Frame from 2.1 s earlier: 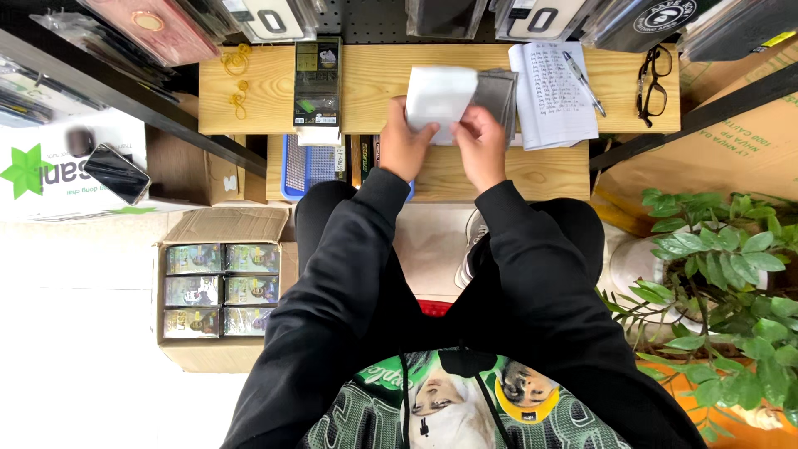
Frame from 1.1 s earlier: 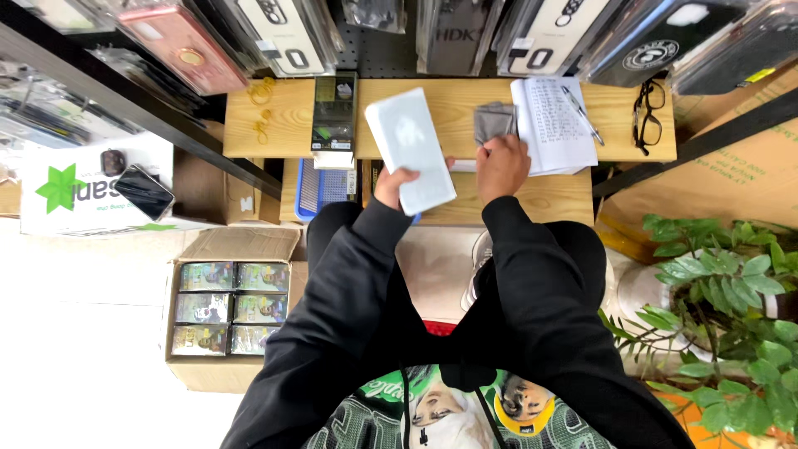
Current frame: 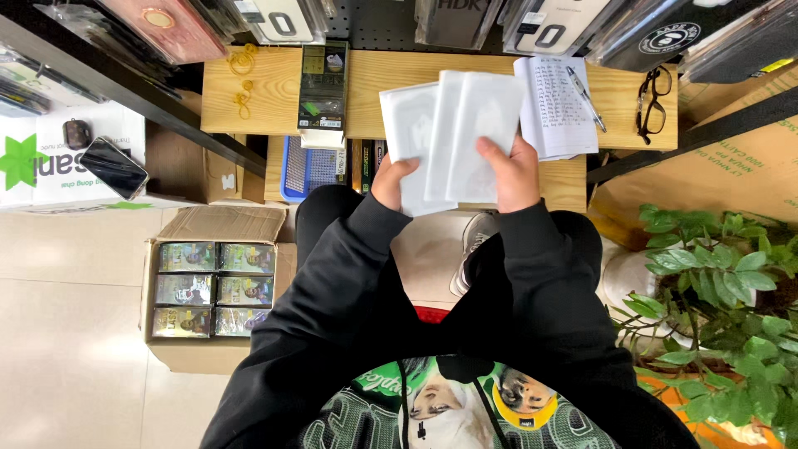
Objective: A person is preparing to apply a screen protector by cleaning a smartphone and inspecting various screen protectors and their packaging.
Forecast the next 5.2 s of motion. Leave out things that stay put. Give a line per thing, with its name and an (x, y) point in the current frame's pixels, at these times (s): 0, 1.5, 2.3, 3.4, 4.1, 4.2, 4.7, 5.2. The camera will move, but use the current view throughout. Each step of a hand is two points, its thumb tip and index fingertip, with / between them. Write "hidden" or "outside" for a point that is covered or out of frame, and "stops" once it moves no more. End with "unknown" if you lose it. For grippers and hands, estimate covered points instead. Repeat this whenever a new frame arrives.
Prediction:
stack of white-sleeved screen protectors: (450, 140) (448, 143) (445, 144) (451, 127) (444, 93) (444, 92) (418, 123) (461, 160)
left hand: (425, 159)/(426, 129) (414, 145)/(421, 138) (431, 151)/(424, 140) (448, 143)/(424, 121) (436, 109)/(420, 66) (437, 110)/(418, 69) (456, 145)/(400, 104) (312, 123)/(306, 98)
right hand: (477, 131)/(481, 129) (475, 134)/(476, 127) (465, 140)/(466, 131) (454, 128)/(461, 119) (446, 101)/(457, 77) (443, 106)/(457, 80) (425, 156)/(432, 151) (445, 165)/(456, 166)

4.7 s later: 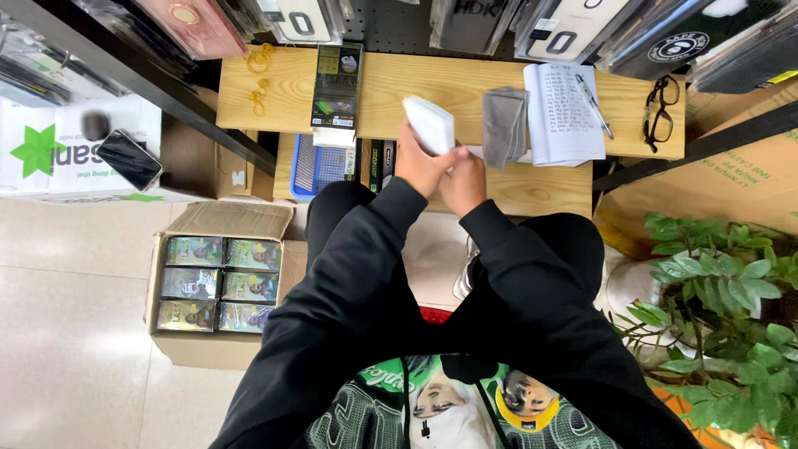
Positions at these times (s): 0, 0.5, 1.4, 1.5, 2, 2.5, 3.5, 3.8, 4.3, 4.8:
stack of white-sleeved screen protectors: (430, 128) (472, 165) (463, 181) (471, 177) (506, 167) (487, 119) (470, 83) (469, 84) (465, 92) (460, 101)
black screen protector box: (337, 86) (339, 85) (412, 148) (416, 151) (432, 163) (447, 161) (457, 122) (460, 121) stops
left hand: (467, 151)/(412, 110) (325, 126)/(320, 101) (396, 160)/(399, 152) (400, 163)/(406, 159) (416, 172)/(427, 163) (445, 169)/(437, 137) (448, 100)/(445, 80) (447, 100)/(444, 81) (447, 101)/(439, 76) (430, 105)/(441, 82)
right hand: (436, 160)/(443, 156) (456, 169)/(466, 171) (448, 191)/(457, 188) (459, 185)/(465, 183) (493, 177)/(497, 159) (465, 145)/(476, 109) (461, 97)/(461, 76) (469, 100)/(470, 82) (481, 96)/(481, 68) (494, 102)/(495, 90)

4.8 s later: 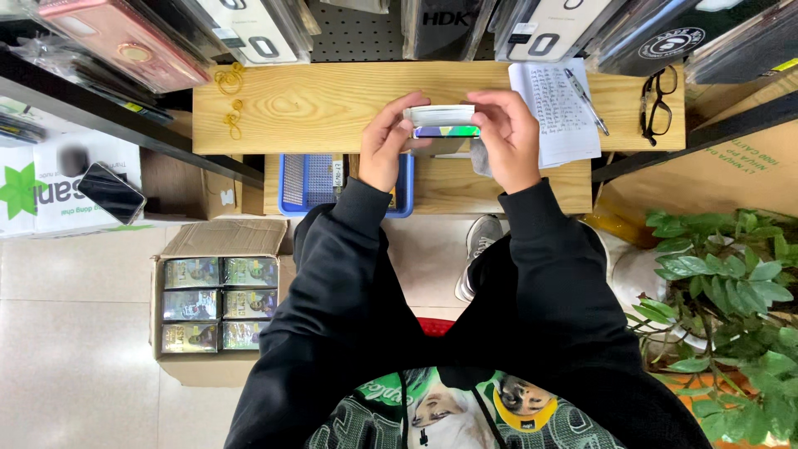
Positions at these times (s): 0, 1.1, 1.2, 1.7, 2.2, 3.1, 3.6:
black screen protector box: (444, 130) (432, 134) (425, 135) (422, 139) (420, 139) (436, 131) (432, 119)
left hand: (409, 120)/(419, 94) (453, 158)/(404, 93) (451, 144)/(393, 93) (408, 157)/(368, 85) (367, 133)/(365, 89) (410, 138)/(412, 112) (443, 165)/(443, 121)
right hand: (476, 113)/(476, 100) (458, 139)/(460, 126) (448, 145)/(450, 131) (434, 178)/(448, 114) (434, 182)/(450, 109) (446, 166)/(466, 97) (456, 128)/(447, 112)

